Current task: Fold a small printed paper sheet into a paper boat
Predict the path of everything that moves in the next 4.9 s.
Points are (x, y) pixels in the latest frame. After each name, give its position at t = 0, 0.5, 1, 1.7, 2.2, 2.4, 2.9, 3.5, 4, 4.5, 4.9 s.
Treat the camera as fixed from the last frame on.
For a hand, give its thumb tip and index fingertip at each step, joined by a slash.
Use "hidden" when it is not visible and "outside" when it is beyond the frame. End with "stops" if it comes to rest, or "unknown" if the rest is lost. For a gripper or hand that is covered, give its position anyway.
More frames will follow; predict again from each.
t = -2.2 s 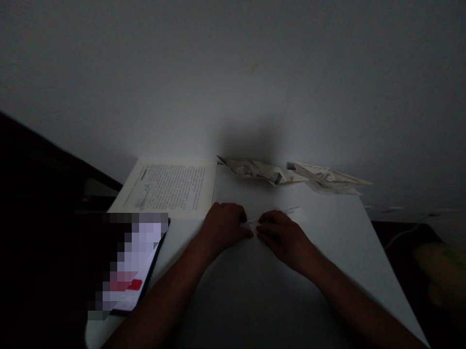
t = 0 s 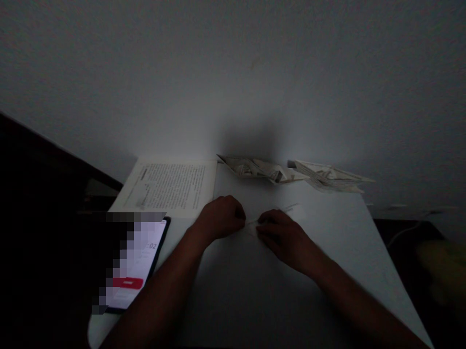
folded printed paper sheet: (261, 223) (262, 234) (264, 239) (263, 237) (262, 229) (262, 229) (263, 230) (263, 230) (264, 228) (253, 242) (259, 248)
left hand: (240, 222)/(244, 221) (262, 218)/(262, 207) (261, 218)/(260, 202) (265, 214)/(262, 205) (264, 248)/(268, 243) (263, 249)/(268, 238) (261, 249)/(267, 239) (260, 249)/(267, 239) (264, 243)/(266, 241) (268, 218)/(266, 214) (271, 217)/(264, 227)
right hand: (262, 235)/(254, 234) (258, 257)/(255, 257) (273, 225)/(275, 209) (277, 245)/(273, 216) (273, 240)/(274, 210) (272, 231)/(275, 208) (272, 213)/(275, 202) (272, 199)/(271, 198) (275, 199)/(270, 196) (274, 213)/(272, 210) (277, 220)/(273, 215)

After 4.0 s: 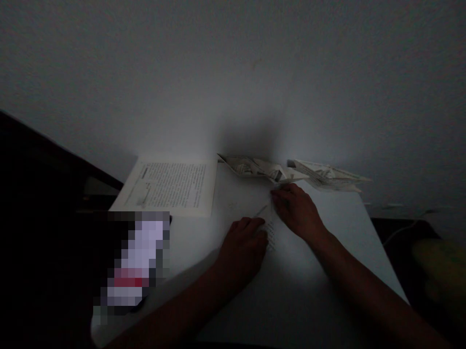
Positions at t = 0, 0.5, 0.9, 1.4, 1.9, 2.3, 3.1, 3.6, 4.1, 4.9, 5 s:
folded printed paper sheet: (264, 226) (253, 240) (259, 245) (252, 248) (253, 249) (255, 253) (255, 253) (256, 243) (259, 225) (259, 218) (260, 217)
left hand: (263, 241)/(266, 239) (268, 217)/(265, 212) (271, 215)/(264, 225) (271, 221)/(261, 228) (273, 222)/(261, 231) (274, 227)/(263, 235) (273, 222)/(263, 231) (268, 212)/(259, 223) (252, 195)/(248, 206) (247, 188)/(244, 199) (248, 188)/(245, 199)
right hand: (275, 198)/(269, 195) (273, 211)/(271, 209) (277, 218)/(273, 213) (270, 226)/(270, 228) (270, 230)/(273, 228) (271, 228)/(274, 226) (270, 224)/(272, 218) (269, 226)/(269, 209) (269, 222)/(268, 217) (272, 216)/(266, 204) (272, 215)/(271, 199)

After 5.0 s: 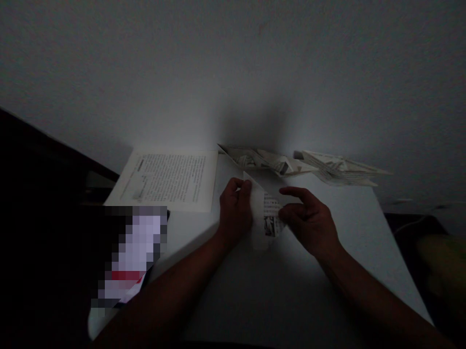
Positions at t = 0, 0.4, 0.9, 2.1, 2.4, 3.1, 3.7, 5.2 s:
folded printed paper sheet: (264, 213) (264, 211) (256, 204) (274, 201) (279, 206) (261, 200) (264, 197) (303, 235)
left hand: (251, 181)/(248, 193) (252, 180)/(250, 191) (237, 174)/(236, 186) (258, 195)/(265, 184) (271, 204)/(274, 202) (267, 206)/(266, 197) (269, 210)/(266, 176) (278, 205)/(284, 202)
right hand: (277, 211)/(277, 194) (283, 209)/(287, 197) (267, 228)/(270, 209) (292, 192)/(289, 200) (291, 191)/(285, 197) (277, 209)/(282, 184) (271, 217)/(276, 184) (291, 207)/(290, 195)

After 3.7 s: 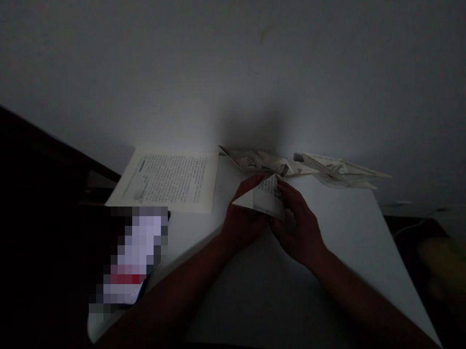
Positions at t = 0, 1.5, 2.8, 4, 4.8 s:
folded printed paper sheet: (264, 199) (303, 237) (264, 193) (255, 193) (254, 195)
left hand: (269, 212)/(266, 178) (278, 207)/(284, 203) (247, 184)/(249, 182) (264, 200)/(261, 189) (265, 200)/(260, 190)
right hand: (272, 219)/(276, 186) (291, 209)/(290, 196) (284, 214)/(285, 209) (283, 209)/(281, 207) (279, 208)/(276, 202)

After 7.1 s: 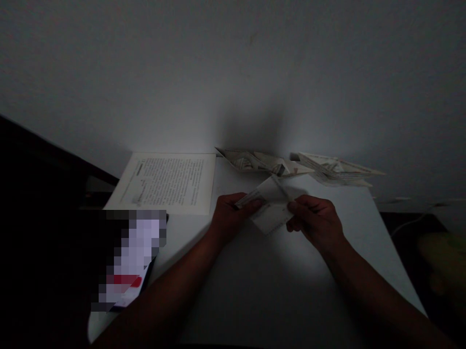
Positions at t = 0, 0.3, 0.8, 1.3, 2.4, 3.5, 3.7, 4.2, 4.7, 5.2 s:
folded printed paper sheet: (269, 205) (280, 208) (270, 220) (276, 223) (280, 242) (280, 259) (290, 267) (296, 263) (280, 245) (271, 224)
left hand: (262, 202)/(259, 209) (264, 207)/(261, 206) (271, 220)/(271, 220) (273, 219)/(272, 222) (266, 215)/(267, 216) (274, 225)/(264, 238) (253, 281)/(273, 254) (263, 273)/(279, 249) (275, 246)/(282, 219) (268, 206)/(257, 212)
right hand: (288, 205)/(290, 213) (299, 204)/(306, 213) (286, 213)/(291, 224) (293, 210)/(296, 217) (289, 223)/(297, 226) (283, 229)/(290, 234) (286, 231)/(292, 234) (288, 229)/(293, 229) (287, 222)/(294, 228) (287, 213)/(292, 220)

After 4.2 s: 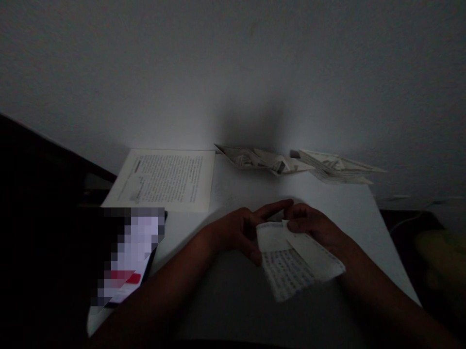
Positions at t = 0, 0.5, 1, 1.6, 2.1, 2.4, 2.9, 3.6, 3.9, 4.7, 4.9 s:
folded printed paper sheet: (296, 260) (279, 242) (270, 221) (267, 221) (262, 230) (264, 230) (262, 245) (270, 232) (279, 206) (260, 190) (258, 190)
left hand: (262, 270)/(279, 246) (274, 243)/(281, 216) (267, 203)/(256, 210) (265, 202)/(254, 210) (264, 206)/(256, 220) (257, 201)/(253, 210) (278, 227)/(275, 228) (262, 201)/(256, 209) (247, 197)/(251, 183) (246, 206)/(251, 206) (246, 206)/(250, 205)
right hand: (287, 226)/(293, 226) (286, 219)/(293, 225) (286, 210)/(291, 217) (283, 213)/(288, 221) (280, 219)/(286, 229) (284, 216)/(290, 224) (276, 228)/(283, 237) (287, 215)/(293, 220) (300, 198)/(303, 202) (277, 207)/(275, 209) (275, 207)/(273, 209)

